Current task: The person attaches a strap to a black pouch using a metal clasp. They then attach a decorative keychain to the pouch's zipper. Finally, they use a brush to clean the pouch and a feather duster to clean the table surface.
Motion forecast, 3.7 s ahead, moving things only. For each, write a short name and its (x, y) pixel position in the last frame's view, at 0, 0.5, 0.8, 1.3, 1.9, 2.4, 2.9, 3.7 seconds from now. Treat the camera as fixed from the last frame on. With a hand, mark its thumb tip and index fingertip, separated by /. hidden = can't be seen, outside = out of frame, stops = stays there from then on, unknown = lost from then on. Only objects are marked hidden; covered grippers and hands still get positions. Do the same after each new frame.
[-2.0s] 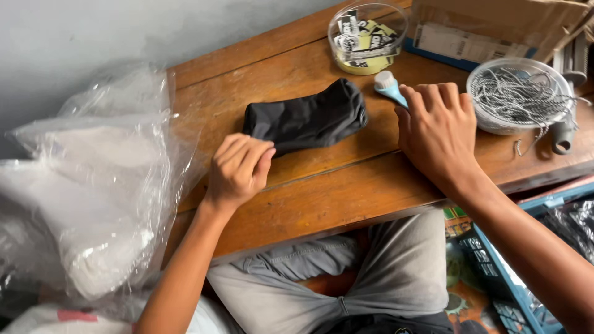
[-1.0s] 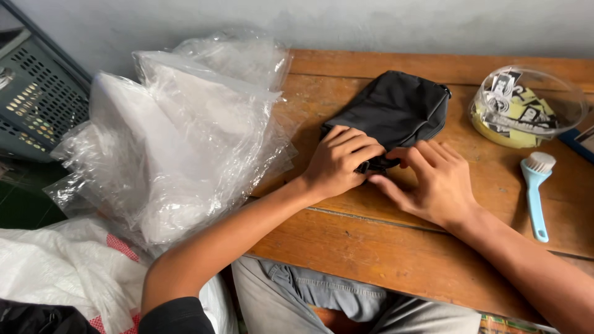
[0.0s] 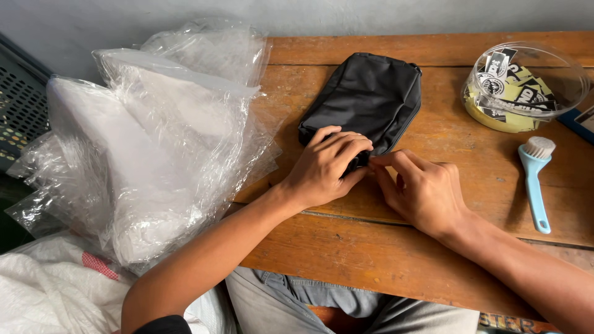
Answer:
black zippered pouch: (364, 104) (365, 116) (368, 120) (350, 133) (375, 129) (379, 133) (348, 111) (330, 119)
black strap with clasps: hidden hidden hidden hidden hidden (417, 176) (514, 200) (478, 184)
light blue brush: (535, 182) (545, 178) (549, 169) (546, 166) stops
left hand: (369, 166)/(372, 148) (319, 156)/(325, 148) (359, 153)/(358, 127) (354, 151)/(361, 150) (403, 146)/(407, 139) (386, 146)/(390, 139) (350, 133)/(353, 127) (390, 159)/(393, 142)
right hand: (378, 167)/(376, 162) (448, 117)/(464, 105) (421, 143)/(433, 131) (434, 137)/(456, 134) (377, 183)/(383, 168) (412, 186)/(398, 173) (550, 140)/(536, 155) (440, 164)/(426, 143)

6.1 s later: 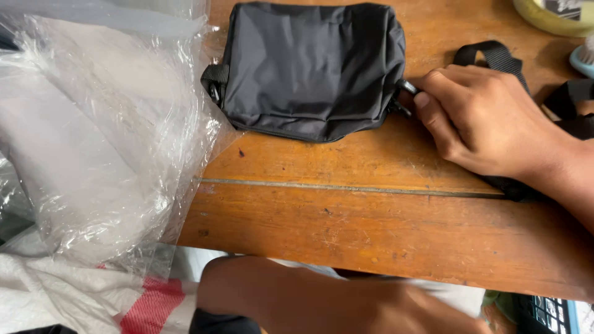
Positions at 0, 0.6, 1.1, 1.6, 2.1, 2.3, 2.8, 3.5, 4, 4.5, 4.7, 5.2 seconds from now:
black zippered pouch: (311, 70) (306, 61) (307, 59) (314, 59) (313, 59) (313, 59) (308, 60) (301, 67) (284, 53) (290, 53) (289, 52) (284, 55)
black strap with clasps: (524, 116) (544, 115) (544, 114) (542, 115) (536, 119) (536, 120) (530, 125) (520, 132) (506, 126) (494, 128) (521, 126) (490, 125)
left hand: outside (399, 94)/(400, 82) (414, 74)/(409, 73) (412, 77)/(400, 90) (408, 78)/(391, 100) (407, 79)/(391, 104) (400, 77)/(391, 110) (401, 88)/(403, 105) (381, 54)/(379, 68) (380, 68)/(420, 55) (401, 95)/(437, 37) (235, 123)/(239, 92)
right hand: (423, 102)/(436, 111) (440, 72)/(425, 64) (431, 82)/(419, 61) (434, 94)/(426, 63) (435, 92)/(436, 63) (438, 90)/(440, 62) (438, 89)/(438, 61) (435, 99)/(438, 65) (421, 102)/(424, 44) (497, 173)/(489, 151) (496, 179)/(535, 166) (493, 182)/(517, 178)

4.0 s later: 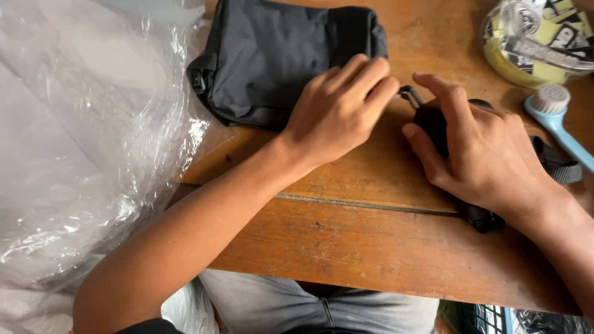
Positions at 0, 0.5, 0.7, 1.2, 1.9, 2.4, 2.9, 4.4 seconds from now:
black zippered pouch: (292, 63) (295, 64) (295, 63) (285, 65) (332, 92) (353, 86) (352, 91) (374, 68)
black strap with clasps: (487, 158) (471, 158) (491, 158) (472, 154) (447, 169) (424, 184) (405, 171) (451, 145)
left hand: (386, 79)/(383, 92) (379, 92)/(418, 86) (394, 120)/(435, 72) (222, 127)/(233, 95) (346, 135)/(311, 123) (331, 189)/(349, 147) (297, 159)/(319, 151) (392, 171)/(390, 160)
right hand: (413, 128)/(422, 77) (476, 199)/(467, 178) (472, 204)/(503, 195) (472, 206)/(492, 204) unknown

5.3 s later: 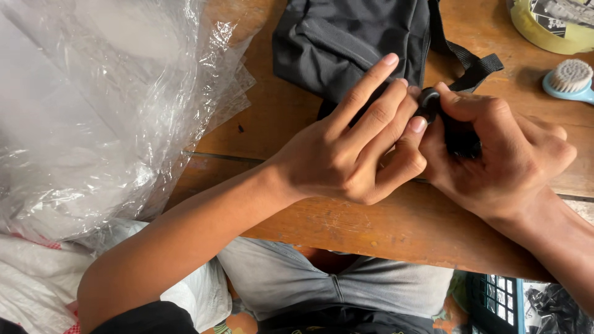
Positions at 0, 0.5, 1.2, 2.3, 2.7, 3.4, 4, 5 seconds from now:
black zippered pouch: (357, 39) (355, 40) (385, 43) (387, 36) (409, 21) (418, 5) (497, 73) (453, 53)
black strap with clasps: (462, 116) (460, 109) (474, 104) (452, 129) (452, 129) (513, 86) (424, 148) (465, 101)
left hand: (416, 146)/(413, 131) (418, 122)/(417, 122) (418, 118)/(423, 92) (376, 101)/(395, 73) (393, 120)/(352, 130) (400, 55)/(394, 54) (533, 88)/(492, 102) (457, 49)/(438, 65)
right hand: (439, 103)/(453, 101) (446, 100)/(453, 87) (442, 108)/(451, 90) (412, 124)/(443, 69) (438, 192)/(429, 72) (574, 73)/(520, 43) (447, 92)/(439, 84) (492, 118)/(502, 78)

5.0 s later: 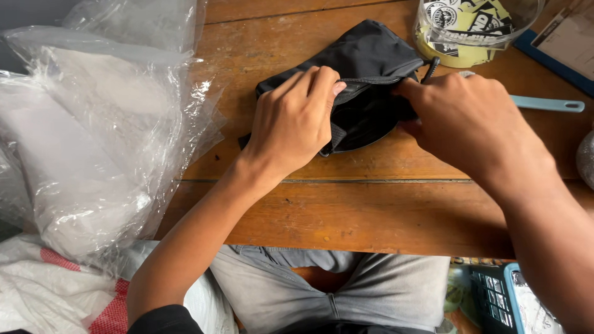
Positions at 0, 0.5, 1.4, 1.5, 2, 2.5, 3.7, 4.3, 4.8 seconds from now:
black zippered pouch: (353, 83) (342, 84) (346, 88) (347, 87) (347, 94) (337, 101) (338, 105) (338, 107) (343, 109)
black strap with clasps: (376, 116) (353, 119) (414, 106) (413, 105) (412, 120) hidden hidden hidden hidden
left hand: (338, 82)/(330, 94) (333, 88)/(327, 97) (311, 110)/(324, 98) (313, 117)/(322, 106) (296, 117)/(332, 88) (348, 138)/(345, 97) (353, 152)/(341, 102) (353, 152)/(363, 99) (324, 175)/(348, 125)
right hand: (408, 126)/(408, 95) (360, 111)/(368, 115) (334, 130)/(351, 121) (325, 136)/(345, 125) (365, 161)/(337, 131) (402, 117)/(388, 96) (395, 128)/(404, 94) (406, 133)/(411, 101) (426, 139)/(410, 106)

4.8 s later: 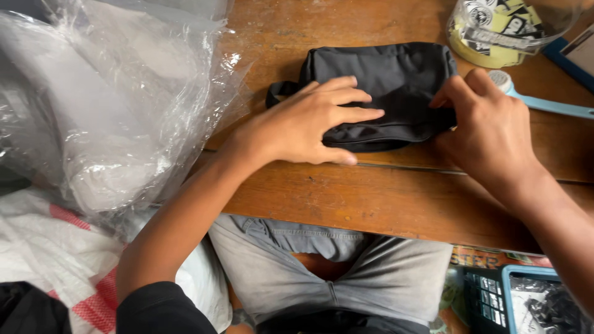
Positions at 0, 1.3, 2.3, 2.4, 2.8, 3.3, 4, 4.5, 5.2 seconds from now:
black zippered pouch: (379, 95) (379, 100) (371, 106) (371, 106) (362, 97) (368, 94) (367, 96) (359, 100) (376, 97)
left hand: (350, 159)/(381, 111) (312, 144)/(319, 117) (344, 132)/(347, 104) (370, 104)/(366, 54) (353, 82)/(347, 47) (318, 68)/(327, 59) (382, 121)/(370, 63) (368, 120)/(355, 66) (314, 97)/(313, 81)
right hand: (450, 135)/(440, 101) (417, 126)/(440, 116) (419, 140)/(397, 106) (385, 100)/(372, 61) (371, 78)/(379, 39) (411, 47)/(410, 48) (363, 93)/(375, 46) (362, 99)/(374, 49) (426, 162)/(420, 89)

